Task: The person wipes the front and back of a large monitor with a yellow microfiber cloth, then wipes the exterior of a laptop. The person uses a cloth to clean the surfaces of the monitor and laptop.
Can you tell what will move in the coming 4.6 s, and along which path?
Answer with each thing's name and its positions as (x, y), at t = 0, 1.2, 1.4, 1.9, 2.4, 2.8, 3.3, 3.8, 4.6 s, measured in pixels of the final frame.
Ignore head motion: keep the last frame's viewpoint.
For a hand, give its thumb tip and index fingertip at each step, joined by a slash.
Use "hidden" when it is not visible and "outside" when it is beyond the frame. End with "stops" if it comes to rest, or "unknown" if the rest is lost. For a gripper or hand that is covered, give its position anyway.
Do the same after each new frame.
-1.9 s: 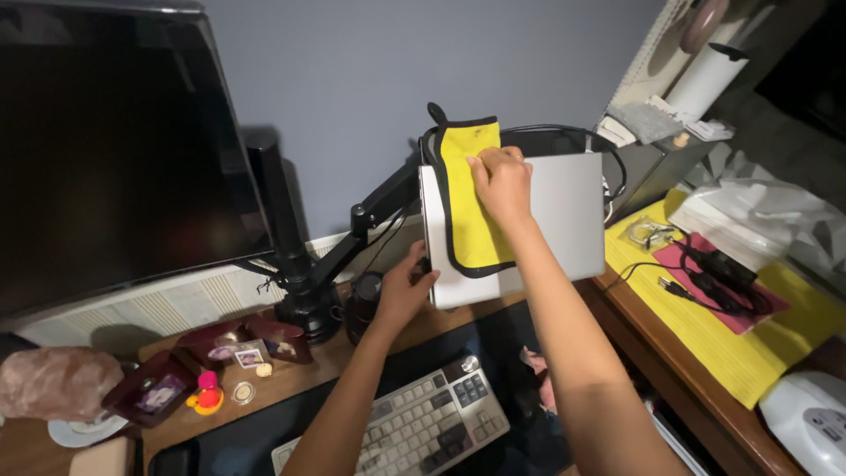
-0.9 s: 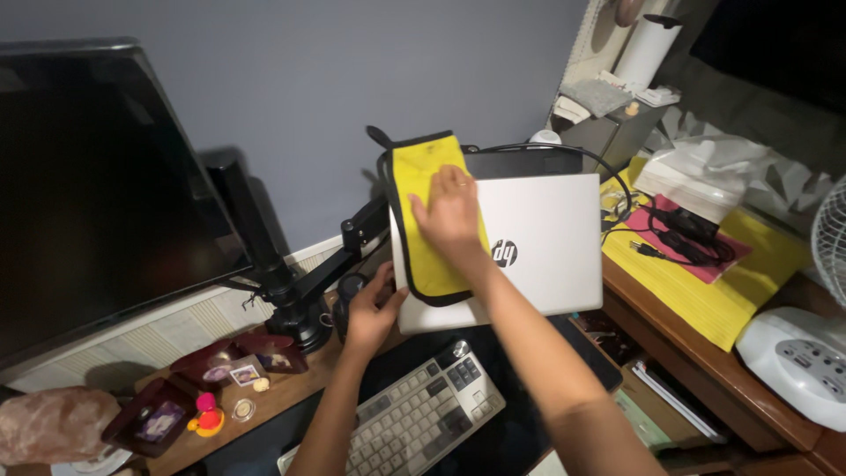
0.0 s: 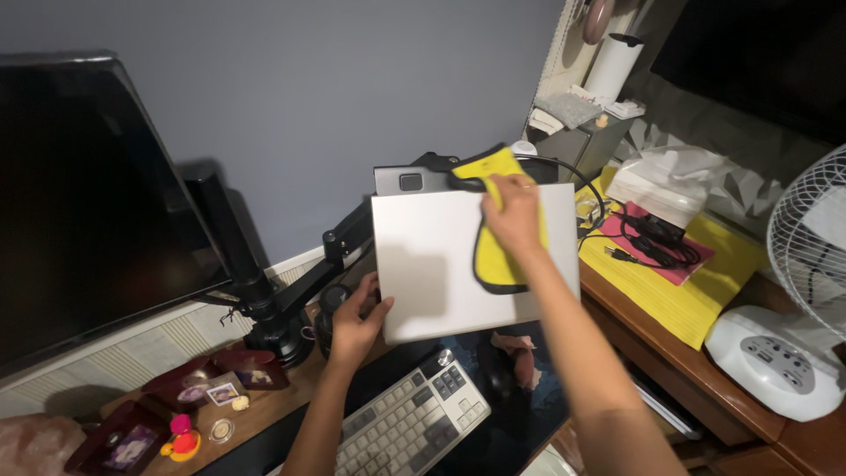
yellow microfiber cloth: (502, 218) (533, 210) (459, 207) (407, 212) (503, 208) (552, 231) (491, 270) (402, 299) (538, 297)
left hand: (391, 300)/(380, 272) (394, 298)/(383, 273) (397, 298)/(386, 271) (394, 300)/(385, 272) (398, 302)/(386, 274) (391, 300)/(383, 273) (372, 282)/(382, 269) (353, 276)/(379, 286) (355, 283)/(374, 270)
right hand: (486, 198)/(494, 177) (502, 189)/(510, 166) (426, 201)/(425, 174) (367, 203)/(361, 181) (465, 177)/(474, 157) (525, 216)/(539, 191) (460, 255)/(480, 227) (366, 310)/(367, 278) (519, 287)/(538, 267)

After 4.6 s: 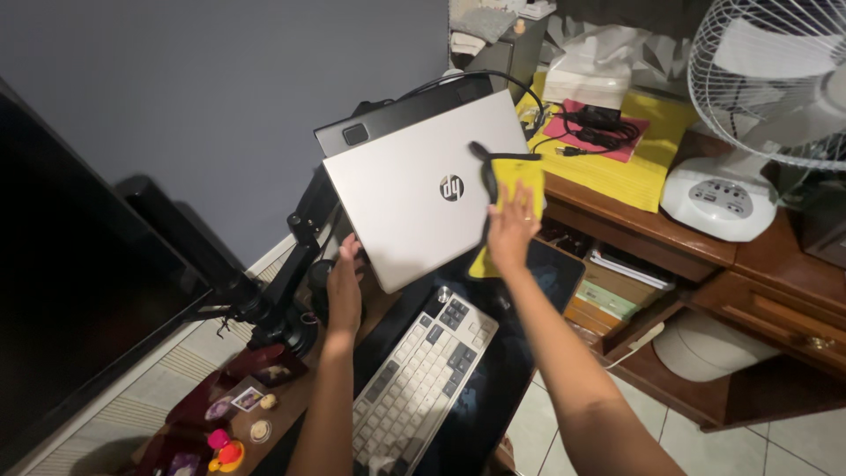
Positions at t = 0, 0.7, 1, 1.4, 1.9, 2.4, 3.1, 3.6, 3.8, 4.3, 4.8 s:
yellow microfiber cloth: (510, 212) (520, 271) (496, 293) (470, 291) (468, 292) (483, 288) (514, 249) (514, 233) (511, 222) (509, 193) (505, 149)
silver HP laptop: (436, 188) (443, 182) (442, 178) (443, 181) (442, 183) (447, 187) (473, 176) (461, 185) (456, 179) (455, 164) (439, 146)
left hand: (341, 247)/(354, 233) (404, 280)/(382, 257) (407, 281)/(386, 261) (395, 279)/(394, 266) (393, 281)/(399, 273) (396, 280)/(405, 274) (415, 249)/(384, 205) (398, 231)/(376, 187) (394, 218)/(372, 176) (387, 184)/(385, 158) (371, 129)/(372, 106)
right hand: (491, 208)/(503, 184) (544, 234)/(551, 215) (502, 250)/(502, 242) (478, 242)/(468, 242) (477, 240)/(466, 246) (488, 236)/(479, 243) (527, 186)/(513, 192) (524, 168)/(510, 177) (522, 156)/(508, 167) (519, 124)/(503, 135) (508, 72)/(496, 88)

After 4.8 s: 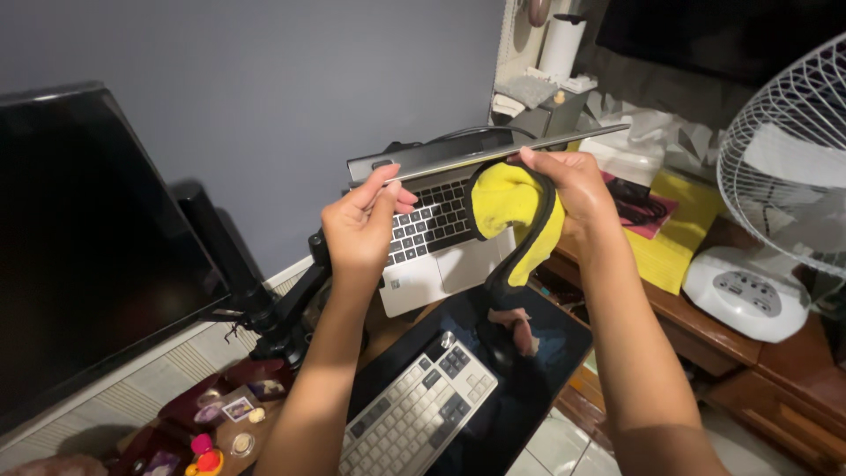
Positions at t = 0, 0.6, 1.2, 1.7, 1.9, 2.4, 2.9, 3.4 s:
yellow microfiber cloth: (516, 218) (514, 193) (567, 198) (565, 136) (561, 126) (555, 123) (553, 136) (547, 129)
silver HP laptop: (452, 212) (444, 203) (461, 203) (464, 197) (465, 195) (467, 189) (460, 169) (454, 155)
left hand: (394, 186)/(398, 166) (398, 162)/(406, 147) (399, 190)/(386, 170) (381, 174)/(371, 153) (378, 171)/(371, 151) (376, 159)/(373, 150) (355, 130)/(350, 175) (348, 99)/(354, 150)
right hand: (525, 152)/(513, 163) (522, 134)/(511, 145) (604, 154)/(593, 147) (608, 112)/(584, 102) (595, 111)/(573, 110) (596, 97)/(567, 103) (578, 65)/(561, 79) (556, 38)/(542, 56)

